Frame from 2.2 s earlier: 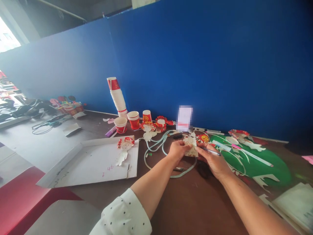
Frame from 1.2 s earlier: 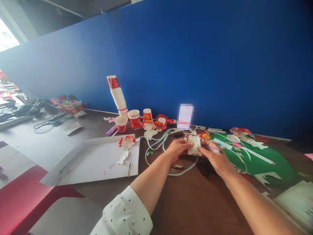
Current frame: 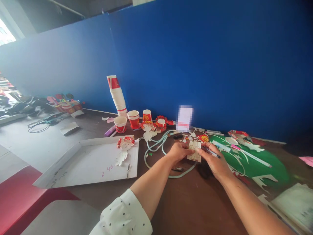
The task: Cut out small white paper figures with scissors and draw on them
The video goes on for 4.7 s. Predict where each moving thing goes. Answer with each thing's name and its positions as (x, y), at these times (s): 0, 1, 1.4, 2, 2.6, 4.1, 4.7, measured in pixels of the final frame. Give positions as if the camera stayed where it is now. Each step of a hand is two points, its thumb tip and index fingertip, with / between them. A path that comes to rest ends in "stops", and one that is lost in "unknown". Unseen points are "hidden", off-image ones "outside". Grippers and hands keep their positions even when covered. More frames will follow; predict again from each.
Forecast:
white paper cutout figure: (194, 150) (195, 151) (197, 151) (198, 150) (196, 150) (192, 143) (193, 144)
right hand: (197, 148)/(201, 146) (197, 148)/(200, 146) (198, 147)/(201, 145) (200, 147)/(201, 144) (201, 145)/(204, 142) (196, 154)/(197, 154) (195, 154)/(196, 154)

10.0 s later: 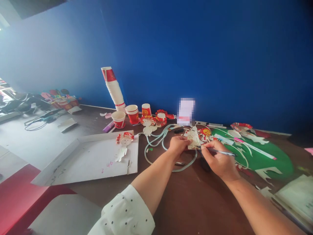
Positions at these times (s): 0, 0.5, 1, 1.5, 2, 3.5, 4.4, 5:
black and silver pen: (218, 151) (217, 152) (217, 153) (216, 152) (215, 153) (224, 158) (219, 156) (219, 157)
right hand: (202, 147)/(205, 149) (202, 147)/(204, 148) (202, 147)/(203, 148) (201, 147)/(203, 149) (201, 148)/(203, 150) (206, 152)/(209, 153) (203, 150)/(204, 151) (203, 152)/(204, 152)

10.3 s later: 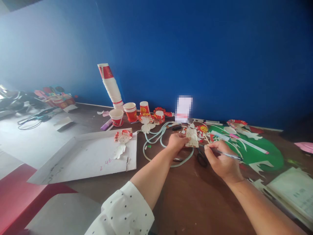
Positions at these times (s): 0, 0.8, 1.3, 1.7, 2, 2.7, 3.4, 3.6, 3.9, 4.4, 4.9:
white paper cutout figure: (191, 137) (192, 137) (191, 137) (192, 137) (192, 137) (197, 139) (197, 137) (191, 133) (187, 130) stops
black and silver pen: (223, 153) (217, 153) (218, 153) (218, 153) (222, 153) (219, 147) (220, 146) (226, 145) (217, 149) (216, 150) (214, 151)
left hand: (192, 138)/(189, 139) (192, 138)/(189, 139) (192, 139)/(189, 139) (192, 139)/(189, 139) (193, 138)/(188, 139) (197, 139)/(194, 140) (204, 142)/(197, 143) (198, 137)/(195, 137) (192, 133)/(191, 132) (196, 134)/(194, 133) (196, 134)/(193, 133)
right hand: (206, 147)/(208, 147) (202, 147)/(204, 147) (202, 147)/(204, 147) (203, 146)/(205, 147) (206, 144)/(208, 145) (201, 143)/(202, 138) (204, 141)/(204, 138) (213, 138)/(210, 134) (204, 145)/(201, 138) stops

